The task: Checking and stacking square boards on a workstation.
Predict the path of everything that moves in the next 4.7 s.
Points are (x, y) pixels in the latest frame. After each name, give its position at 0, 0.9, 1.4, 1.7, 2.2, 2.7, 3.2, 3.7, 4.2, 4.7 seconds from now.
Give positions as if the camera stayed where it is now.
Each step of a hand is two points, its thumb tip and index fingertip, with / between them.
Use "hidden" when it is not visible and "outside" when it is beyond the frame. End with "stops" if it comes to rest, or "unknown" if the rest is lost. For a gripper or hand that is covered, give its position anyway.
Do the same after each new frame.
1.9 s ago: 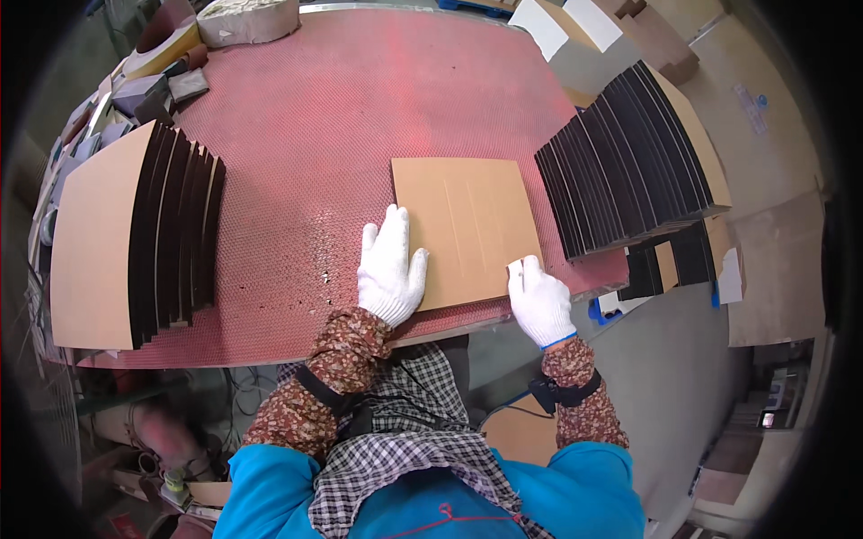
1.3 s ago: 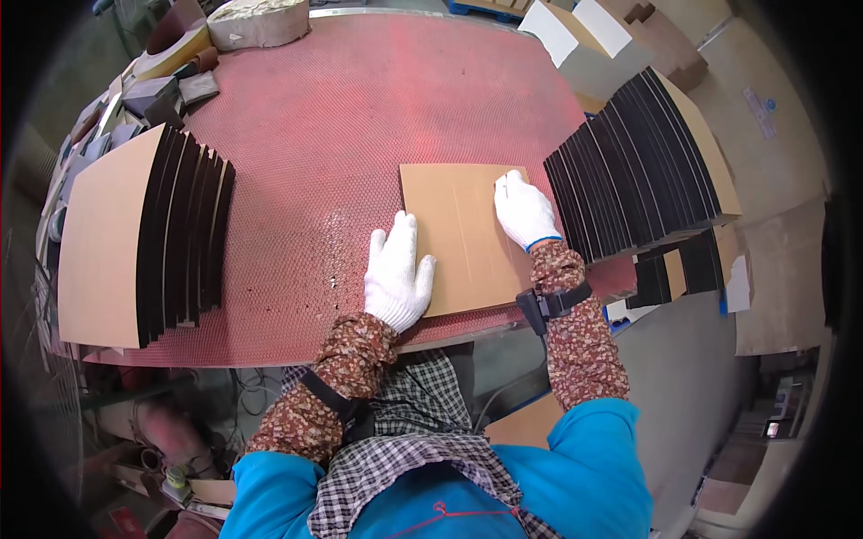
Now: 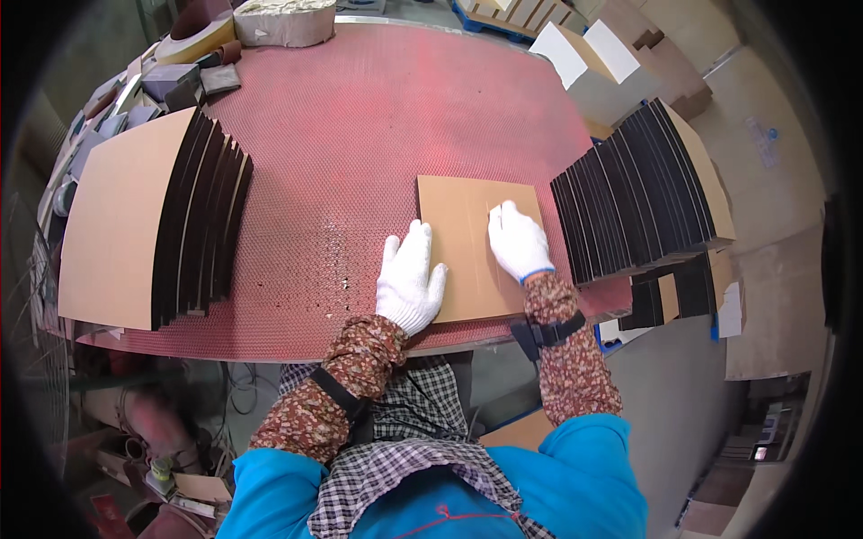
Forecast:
square tan board: (479, 247) (479, 247) (479, 247) (479, 247) (477, 248) (398, 221) (113, 236) (109, 221) stops
small white sanding pad: (500, 213) (484, 220) (483, 225) (498, 306) (535, 298) (481, 309) (191, 361) (245, 288) (527, 300) (523, 288)
left hand: (437, 269)/(423, 226) (440, 268)/(424, 225) (440, 265)/(424, 223) (439, 262)/(422, 223) (418, 274)/(398, 250) (304, 265)/(288, 225) (86, 297)/(73, 284) (83, 297)/(63, 281) (434, 271)/(422, 229) (436, 268)/(423, 227)
right hand: (495, 214)/(505, 218) (478, 221)/(488, 229) (479, 225)/(489, 229) (498, 301)/(508, 309) (537, 290)/(537, 298) (486, 301)/(472, 307) (184, 358)/(178, 310) (254, 303)/(242, 277) (519, 306)/(523, 297) (518, 286)/(525, 289)

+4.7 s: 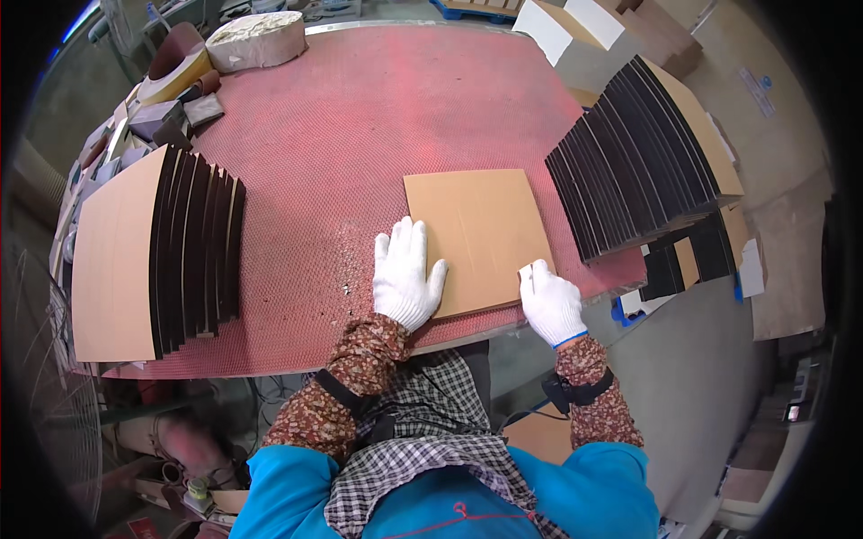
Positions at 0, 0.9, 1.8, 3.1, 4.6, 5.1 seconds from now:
square tan board: (477, 239) (477, 239) (477, 239) (477, 239) (303, 238) (116, 271)
small white sanding pad: (531, 272) (523, 249) (487, 188) (473, 200) (475, 304) (219, 350)
left hand: (438, 264)/(419, 225) (439, 262)/(415, 223) (444, 263)/(421, 222) (445, 262)/(422, 224) (205, 303)/(186, 270) (91, 328)/(89, 324)
right hand: (525, 271)/(533, 274) (518, 247)/(527, 250) (485, 192)/(496, 193) (468, 203)/(478, 206) (478, 293)/(456, 286) (204, 340)/(194, 297)

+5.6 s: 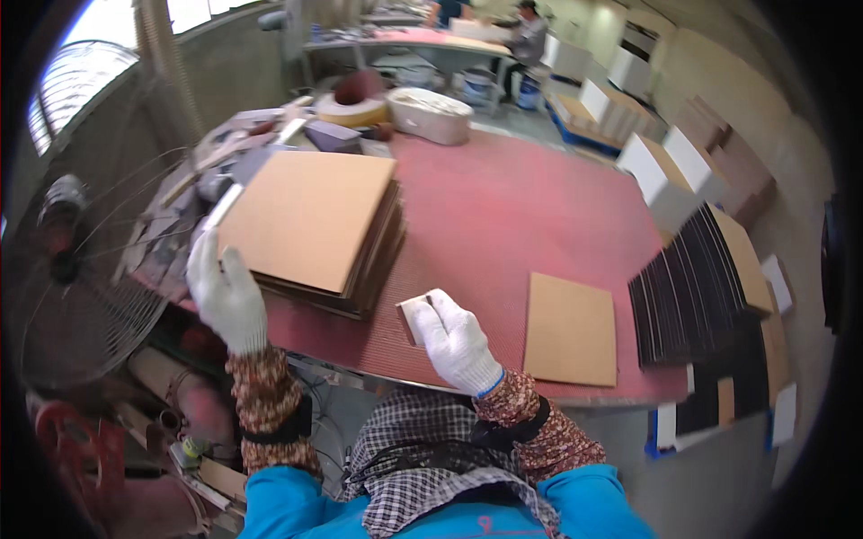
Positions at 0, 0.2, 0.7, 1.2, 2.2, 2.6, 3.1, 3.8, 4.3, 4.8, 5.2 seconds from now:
small white sanding pad: (417, 317) (520, 353) (596, 372) (592, 330) (582, 363) (582, 295) (579, 374) (569, 286) (567, 372) (566, 315) (565, 307)
left hand: (232, 251)/(219, 234) (434, 347)/(436, 317) (531, 341)/(531, 312) stops
right hand: (420, 311)/(415, 308) (521, 359)/(516, 343) (591, 371)/(597, 376) (588, 331)/(594, 335) (579, 361)/(584, 366) (579, 294)/(585, 298) (574, 373)/(582, 377) (565, 286)/(571, 291) (564, 368)/(570, 374) (562, 313)/(569, 320) (563, 306)/(569, 310)

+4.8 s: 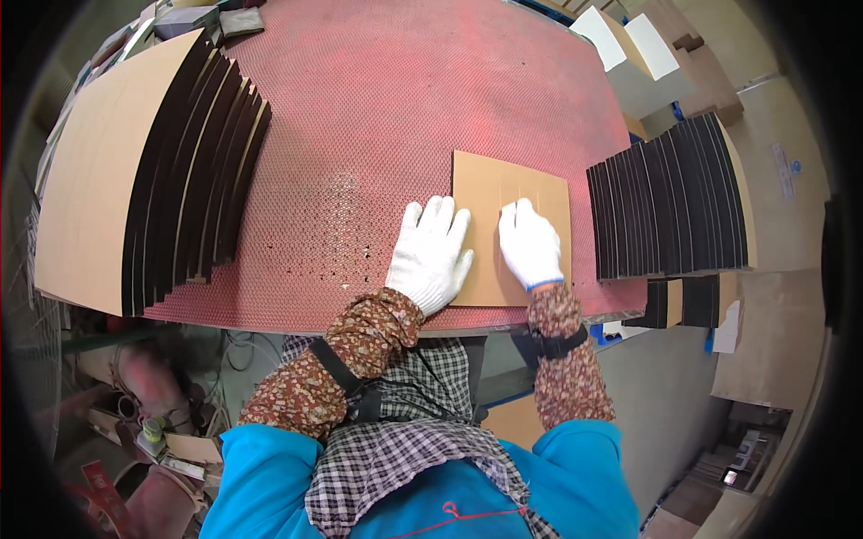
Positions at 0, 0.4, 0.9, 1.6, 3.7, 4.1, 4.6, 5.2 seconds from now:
square tan board: (504, 230) (504, 230) (504, 230) (476, 300) (81, 171) stops
small white sanding pad: (511, 210) (509, 200) (553, 274) (519, 353) (568, 266) (567, 268) (564, 261) (547, 246)
left hand: (466, 252)/(463, 212) (466, 251)/(464, 213) (457, 263)/(457, 236) (400, 321)/(379, 287) (282, 275)/(283, 282) (278, 273)/(277, 280) (263, 257)/(265, 265) (262, 241)/(256, 249)
right hand: (506, 209)/(514, 216) (507, 199)/(515, 203) (544, 276)/(544, 279) (522, 341)/(516, 347) (568, 258)/(568, 265) (567, 261)/(563, 266) (560, 255)/(561, 260) (548, 241)/(545, 240)

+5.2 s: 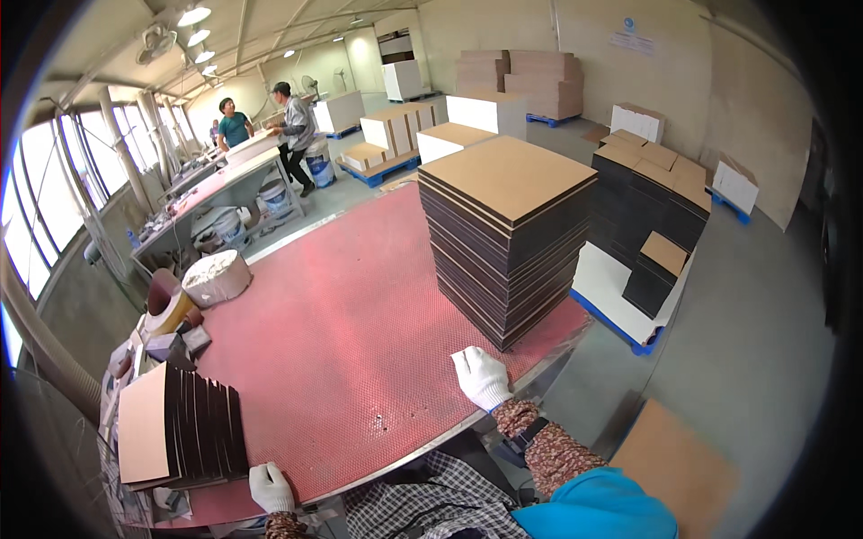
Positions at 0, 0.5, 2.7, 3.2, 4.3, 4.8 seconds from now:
left hand: (270, 464)/(271, 470) (267, 462)/(266, 468) (386, 473)/(369, 453) (374, 453)/(363, 437) (380, 462)/(362, 433) (394, 461)/(368, 422)
right hand: (456, 358)/(461, 356) (451, 356)/(458, 356) (401, 476)/(397, 454) (415, 463)/(395, 448) unknown

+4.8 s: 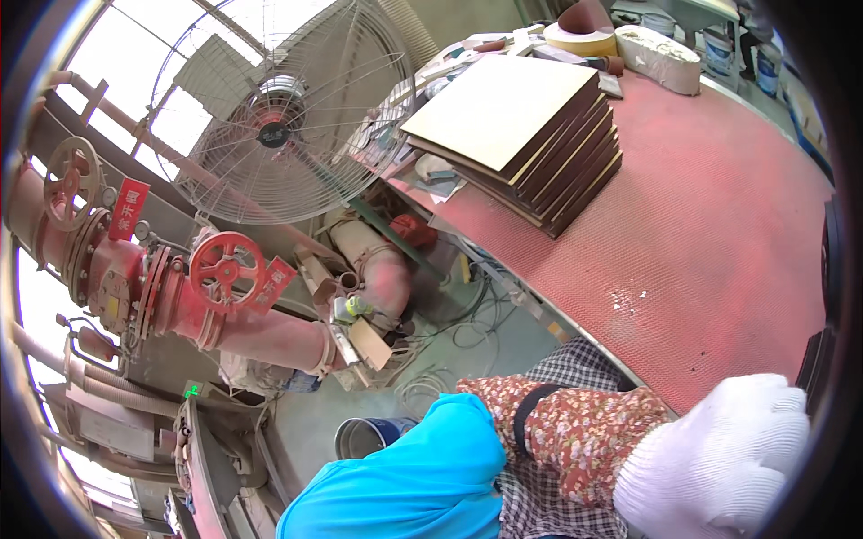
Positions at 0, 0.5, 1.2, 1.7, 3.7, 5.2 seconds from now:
small white sanding pad: hidden hidden hidden (758, 422) (750, 404) (750, 405)

